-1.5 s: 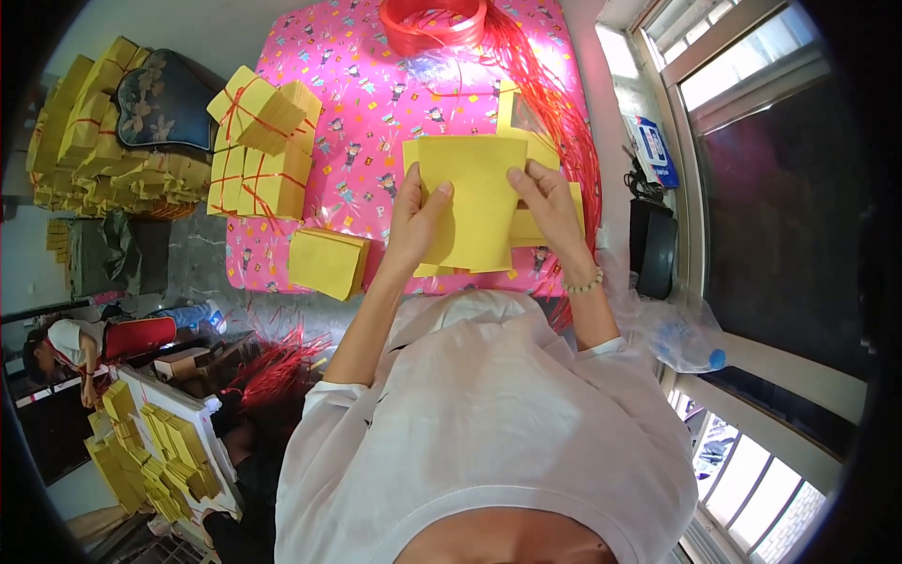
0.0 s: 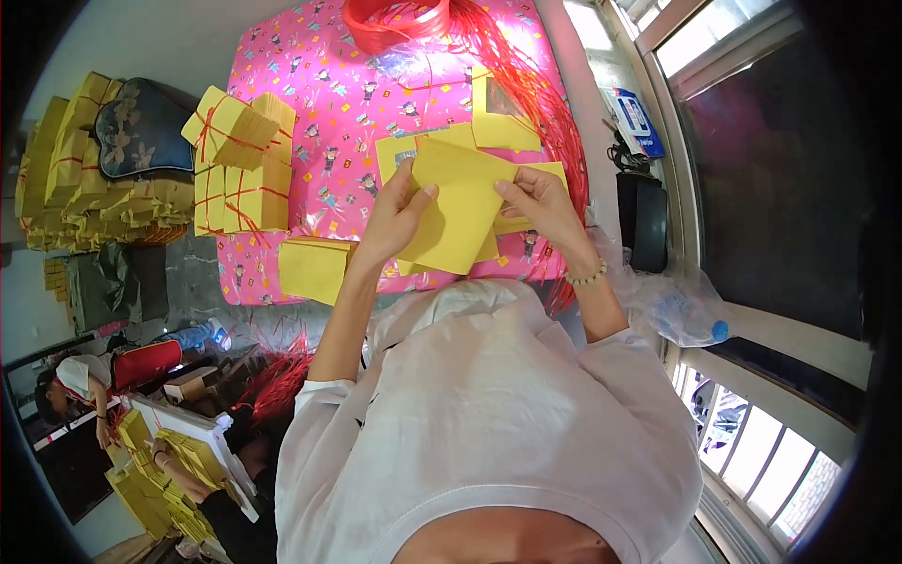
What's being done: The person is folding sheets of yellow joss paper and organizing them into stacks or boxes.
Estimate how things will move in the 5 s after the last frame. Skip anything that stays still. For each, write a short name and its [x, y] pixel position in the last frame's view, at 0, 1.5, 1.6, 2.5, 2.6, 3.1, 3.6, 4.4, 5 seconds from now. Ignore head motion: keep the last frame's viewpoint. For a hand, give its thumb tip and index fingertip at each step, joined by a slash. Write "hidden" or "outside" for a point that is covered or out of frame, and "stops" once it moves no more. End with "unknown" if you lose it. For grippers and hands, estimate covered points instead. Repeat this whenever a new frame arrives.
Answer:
yellow joss paper bunch: [454, 206] [533, 202] [533, 202] [515, 197] stops
yellow joss paper bunch with silver foil: [411, 158] [411, 158] [411, 158] [411, 158] [411, 158] [433, 197] [433, 197] [429, 180] [454, 181]
left hand: [434, 185]/[432, 156] [462, 197]/[463, 181] [462, 197]/[462, 183] [434, 272]/[429, 250] [432, 273]/[428, 252] [434, 267]/[422, 257] [436, 267]/[423, 256] [422, 240]/[426, 225] [439, 226]/[433, 202]
right hand: [500, 183]/[493, 186] [560, 211]/[570, 201] [561, 210]/[571, 200] [481, 264]/[482, 243] [483, 263]/[484, 245] [481, 252]/[484, 244] [480, 250]/[484, 245] [472, 226]/[476, 208] [461, 225]/[462, 172]

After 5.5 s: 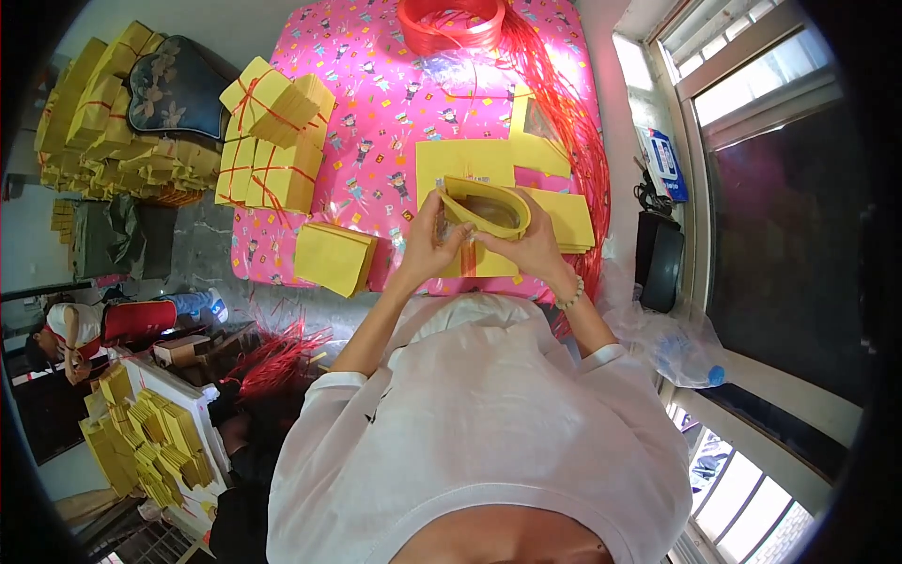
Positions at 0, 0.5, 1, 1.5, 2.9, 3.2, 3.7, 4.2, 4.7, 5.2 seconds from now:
yellow joss paper bunch with silver foil: [485, 210] [495, 202] [494, 194] [500, 194] [495, 194] [496, 200] [487, 206] [485, 207] [486, 199] [478, 183]
left hand: [470, 228]/[459, 189] [479, 197]/[474, 174] [489, 178]/[487, 174] [489, 190]/[486, 163] [487, 186]/[479, 157] [485, 193]/[477, 158] [479, 195]/[475, 165] [479, 196]/[477, 166] [480, 188]/[476, 159] [470, 175]/[465, 150]
right hand: [484, 232]/[492, 194] [496, 204]/[500, 179] [509, 179]/[503, 168] [508, 190]/[511, 166] [511, 176]/[503, 167] [524, 173]/[510, 169] [533, 172]/[523, 185] [516, 206]/[507, 210] [513, 222]/[505, 221] [514, 232]/[510, 237]

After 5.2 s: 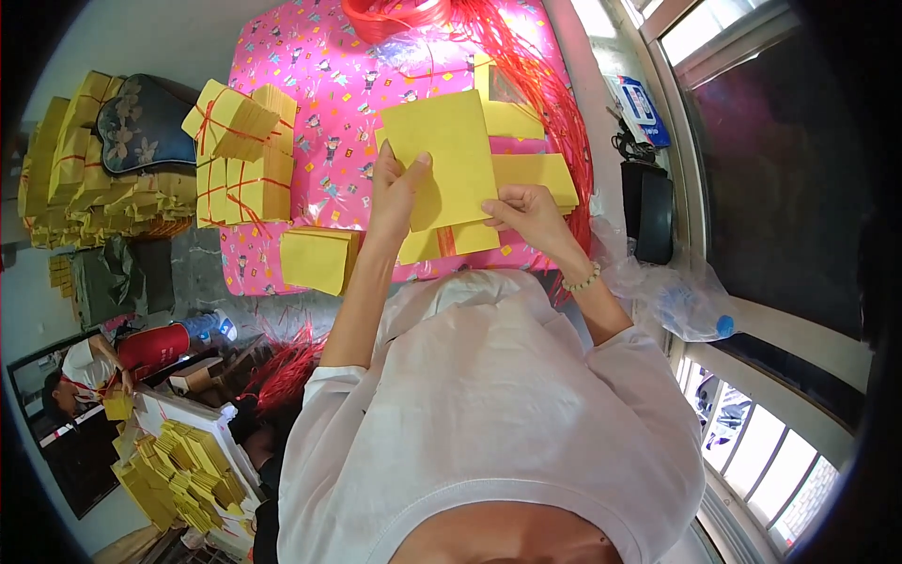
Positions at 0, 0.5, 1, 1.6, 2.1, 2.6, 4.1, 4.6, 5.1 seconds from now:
yellow joss paper bunch with silver foil: [441, 161] [491, 188] [548, 159] [542, 177] [540, 185] [539, 185] [507, 186] stops
yellow joss paper bunch with silver foil: [401, 152] [401, 152] [401, 152] [401, 152] [401, 152] [401, 152] [437, 186] stops
left hand: [429, 154]/[420, 130] [463, 175]/[457, 143] [510, 156]/[501, 131] [508, 165]/[512, 147] [505, 173]/[509, 159] [509, 171]/[514, 155] [430, 257]/[422, 250] [431, 248]/[421, 249] [438, 249]/[430, 233]
right hand: [486, 204]/[485, 209] [523, 176]/[518, 178] [576, 167]/[570, 165] [565, 193]/[565, 194] [560, 202]/[562, 202] [520, 213]/[538, 189] [485, 246]/[489, 236] [482, 237]/[486, 233] [481, 230]/[485, 225]

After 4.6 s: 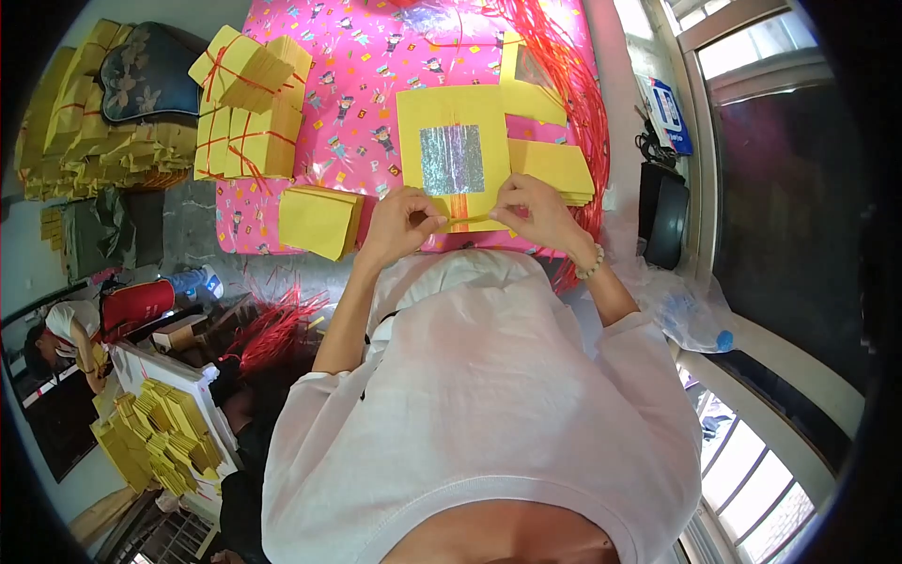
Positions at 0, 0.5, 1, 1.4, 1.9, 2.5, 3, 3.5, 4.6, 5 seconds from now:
yellow joss paper bunch with silver foil: [454, 157] [454, 151] [458, 129] [470, 141] [486, 149] [495, 140] [512, 133] [496, 142] [477, 143] [474, 140]
left hand: [442, 220]/[431, 220] [450, 223]/[445, 205] [422, 172]/[426, 150] [445, 171]/[438, 143] [468, 163]/[455, 123] [472, 121]/[479, 110] [482, 134]/[476, 104] [470, 129]/[470, 107] [460, 119]/[465, 107] [459, 115]/[461, 106]
right hand: [497, 216]/[501, 212] [498, 209]/[502, 203] [485, 162]/[517, 111] [465, 180]/[478, 125] [481, 165]/[491, 126] [502, 132]/[498, 114] [504, 142]/[516, 108] [502, 138]/[507, 112] [502, 130]/[494, 138] [499, 135]/[493, 150]

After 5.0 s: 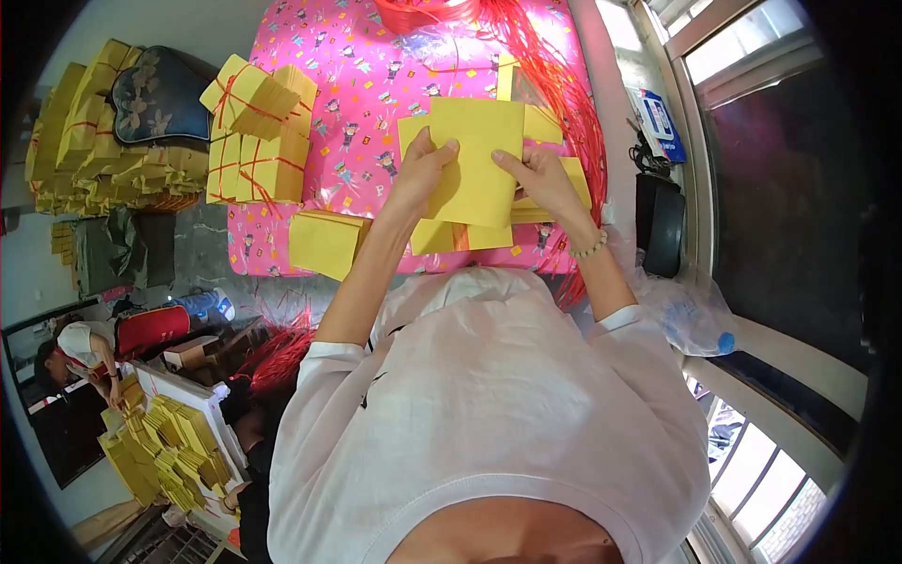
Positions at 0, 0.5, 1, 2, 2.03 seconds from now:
yellow joss paper bunch with silver foil: [474, 162] [477, 156] [472, 147] [556, 169] [554, 171]
left hand: [456, 139]/[458, 130] [456, 133]/[461, 125] [454, 128]/[458, 119] [540, 164]/[530, 134] [542, 167]/[532, 135]
right hand: [494, 156]/[490, 171] [496, 165]/[492, 180] [500, 183]/[493, 190] [590, 176]/[590, 176] [589, 179]/[589, 179]

